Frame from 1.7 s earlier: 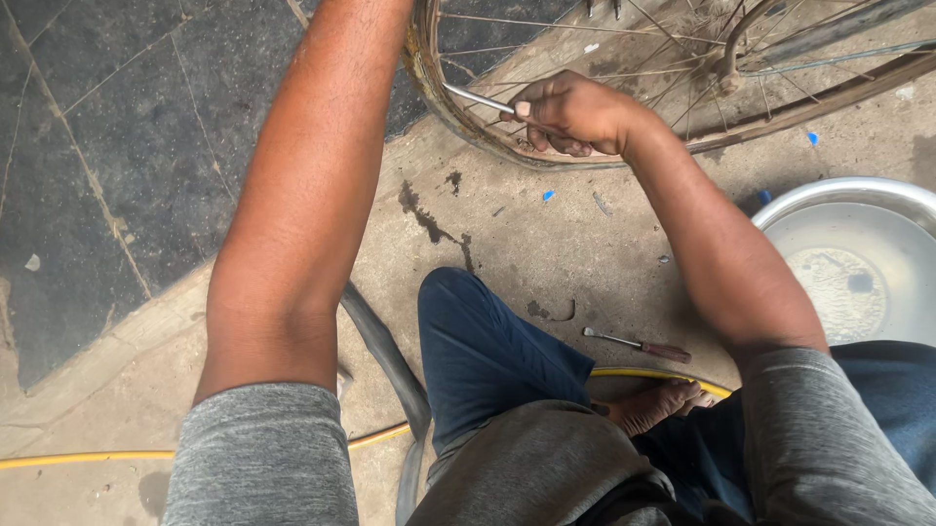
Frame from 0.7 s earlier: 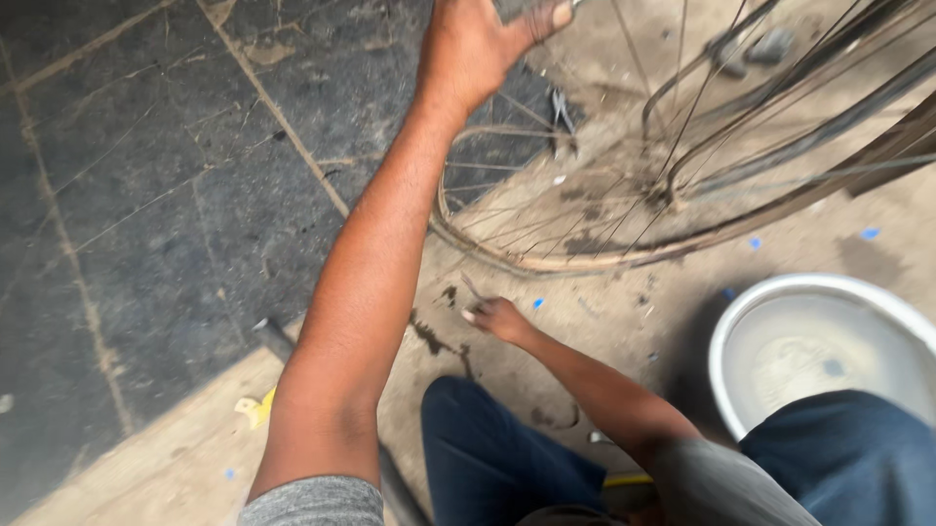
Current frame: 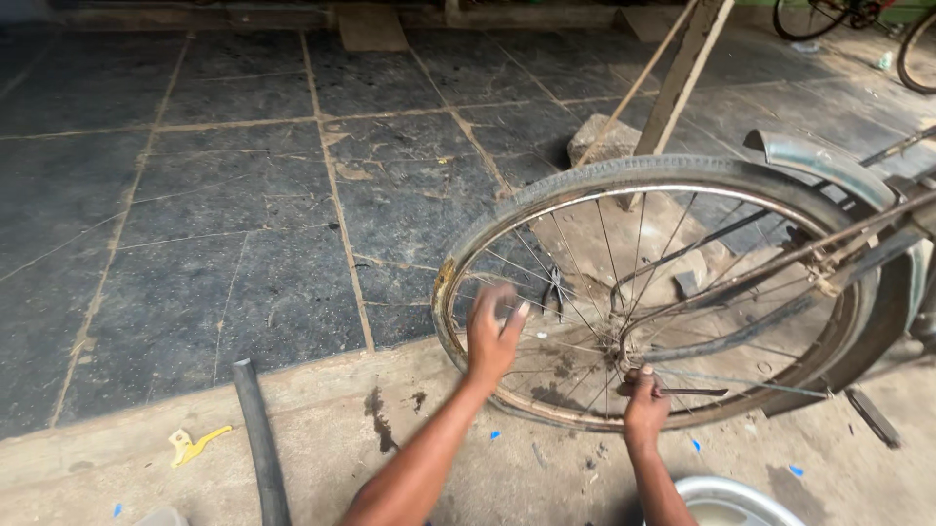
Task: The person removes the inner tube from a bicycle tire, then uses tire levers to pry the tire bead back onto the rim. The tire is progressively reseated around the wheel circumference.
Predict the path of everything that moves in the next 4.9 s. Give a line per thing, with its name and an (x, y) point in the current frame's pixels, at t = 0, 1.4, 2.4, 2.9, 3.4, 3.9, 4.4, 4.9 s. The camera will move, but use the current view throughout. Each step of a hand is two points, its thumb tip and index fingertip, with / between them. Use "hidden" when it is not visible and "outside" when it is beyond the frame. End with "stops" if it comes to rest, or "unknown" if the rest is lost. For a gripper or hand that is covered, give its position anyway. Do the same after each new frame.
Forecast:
metal tire lever with dark red handle: (677, 392) (641, 381) (586, 327) (590, 286) (555, 339) (583, 298) (578, 288) (555, 312)
spoked bicycle wheel with worn tire: (622, 329) (630, 331) (627, 335) (633, 328) (631, 341) (633, 348) (633, 344) (624, 336)
left hand: (525, 305)/(513, 289) (630, 252)/(620, 251) (470, 320)/(406, 284) (467, 330)/(409, 298) (429, 295)/(377, 265) (617, 226)/(595, 190) (603, 222)/(574, 201) (602, 213)/(575, 190)
right hand: (650, 357)/(631, 366) (626, 361)/(617, 382) (543, 328)/(533, 304) (564, 268)/(542, 253) (536, 355)/(534, 352) (594, 315)/(576, 296) (593, 296)/(570, 280) (568, 307)/(540, 294)

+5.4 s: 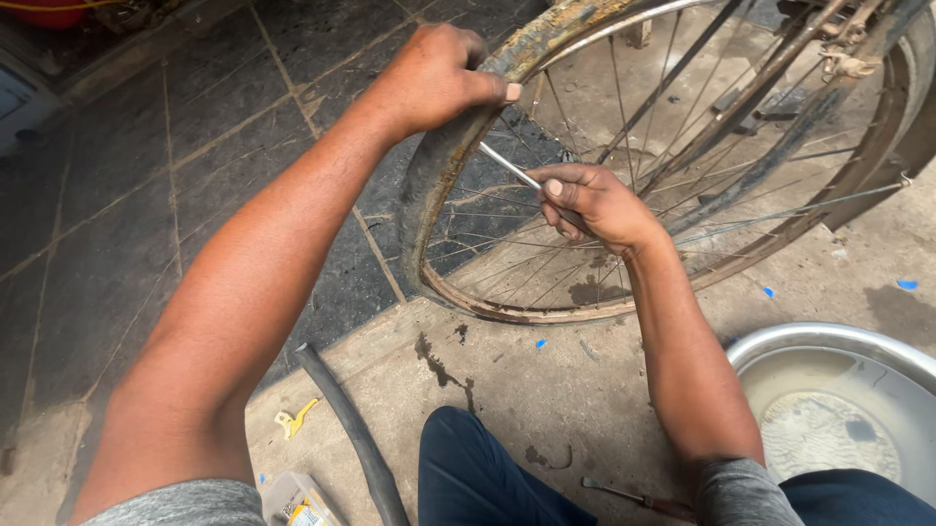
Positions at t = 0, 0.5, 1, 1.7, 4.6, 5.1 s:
metal tire lever with dark red handle: (529, 180) (539, 178) (542, 181) (481, 202) (525, 149) (508, 201)
spoked bicycle wheel with worn tire: (629, 190) (623, 203) (639, 206) (625, 208) (618, 220) (619, 219)
left hand: (513, 94)/(475, 84) (524, 100)/(471, 94) (526, 95)/(477, 93) (519, 76)/(483, 75) (512, 67)/(488, 72) (517, 72)/(495, 69)
right hand: (549, 184)/(531, 179) (558, 185)/(541, 180) (565, 196)/(546, 183) (500, 187)/(469, 179) (471, 184)/(460, 150) (512, 224)/(509, 217)

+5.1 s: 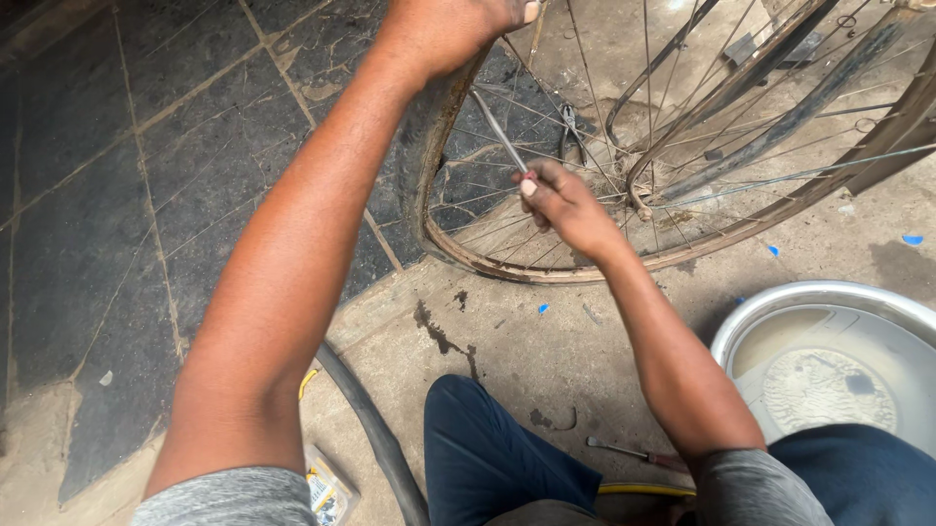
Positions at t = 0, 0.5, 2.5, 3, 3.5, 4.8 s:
metal tire lever with dark red handle: (515, 158) (528, 136) (505, 159) (500, 129) (521, 159) (470, 166)
spoked bicycle wheel with worn tire: (629, 175) (643, 159) (627, 186) (624, 174) (624, 172) (634, 163)
left hand: (529, 8)/(501, 5) (521, 18)/outside (405, 104)/(346, 63) (431, 196)/(390, 186) (441, 196)/(380, 184) (453, 169)/(405, 132)
right hand: (520, 183)/(515, 176) (544, 149)/(526, 133) (454, 188)/(444, 162) (445, 176)/(434, 156) (476, 186)/(473, 175) (475, 161)/(453, 169)

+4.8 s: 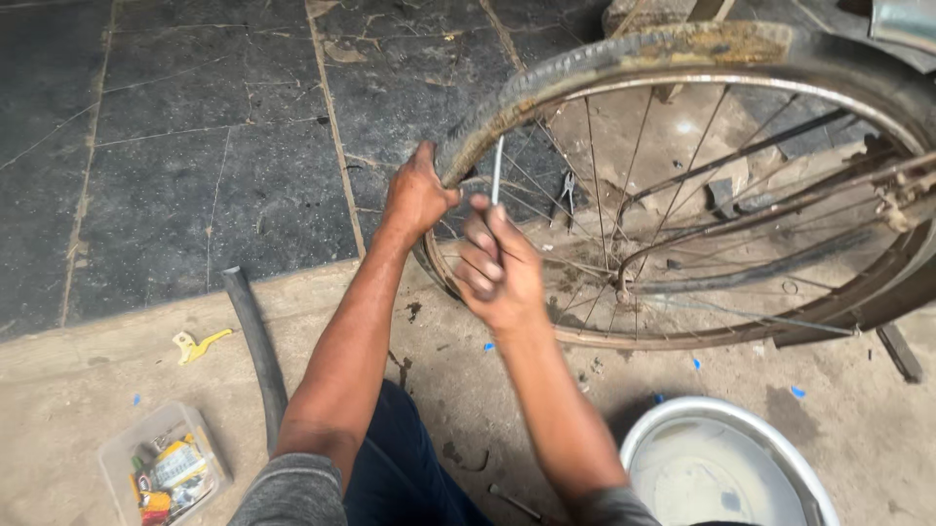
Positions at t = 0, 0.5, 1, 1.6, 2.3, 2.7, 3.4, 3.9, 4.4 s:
metal tire lever with dark red handle: (494, 205) (475, 222) (460, 235) (471, 287) (447, 302) (441, 301) (467, 303) (622, 306) (781, 332)
spoked bicycle wheel with worn tire: (622, 256) (621, 259) (617, 271) (616, 306) (613, 294) (616, 295) (604, 267) (624, 259) (612, 271)
left hand: (458, 192)/(427, 139) (461, 195)/(432, 151) (461, 205)/(423, 160) (413, 201)/(394, 153) (377, 191)/(362, 163) (382, 192)/(363, 165) (415, 193)/(402, 156) (394, 231)/(365, 196) (441, 275)/(415, 243)
right hand: (500, 202)/(477, 201) (375, 66)/(364, 75) (461, 275)/(457, 259) (474, 306)/(476, 292) (458, 328)/(455, 316) (455, 320)/(447, 304) (478, 320)/(474, 306) (636, 321)/(640, 310) (726, 329)/(719, 348)

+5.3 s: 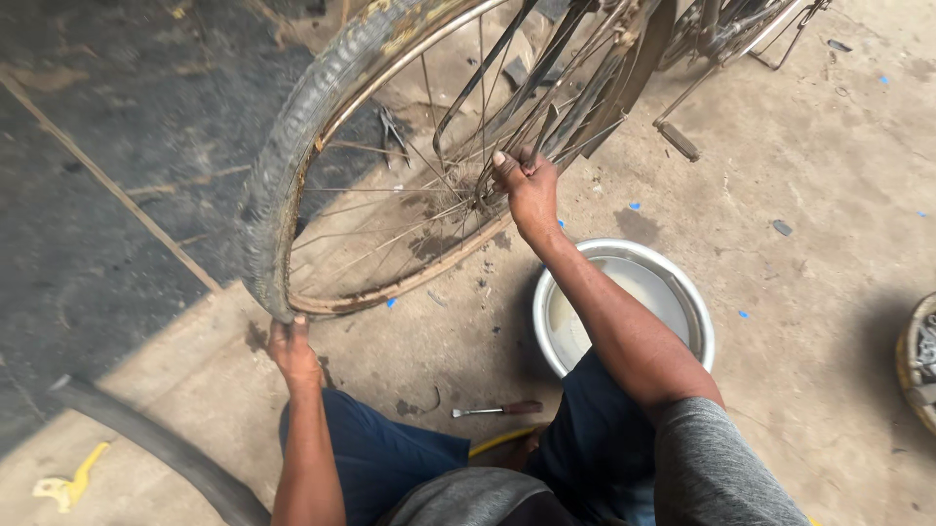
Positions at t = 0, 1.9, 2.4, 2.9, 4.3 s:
metal tire lever with dark red handle: (538, 143) hidden (385, 33) (334, 153) hidden
spoked bicycle wheel with worn tire: (465, 183) (433, 175) (435, 176) (440, 181) (433, 202)
left hand: (303, 313)/(295, 300) (305, 93)/(269, 77) (314, 99)/(276, 86) (352, 154)/(308, 128) (307, 237)/(292, 245)

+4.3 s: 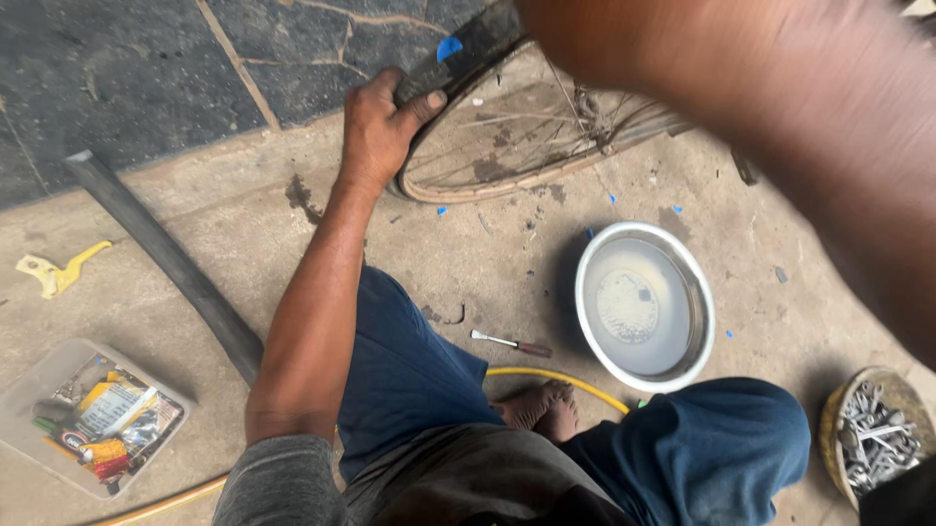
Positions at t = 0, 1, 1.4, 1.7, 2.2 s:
metal tire lever with dark red handle: hidden hidden (628, 195) (594, 160) (568, 162)
spoked bicycle wheel with worn tire: (588, 117) (583, 115) (590, 111) (650, 115) (654, 88)
left hand: (445, 101)/(412, 105) (400, 107)/(385, 90) (405, 116)/(373, 56) (587, 20)/outside outside

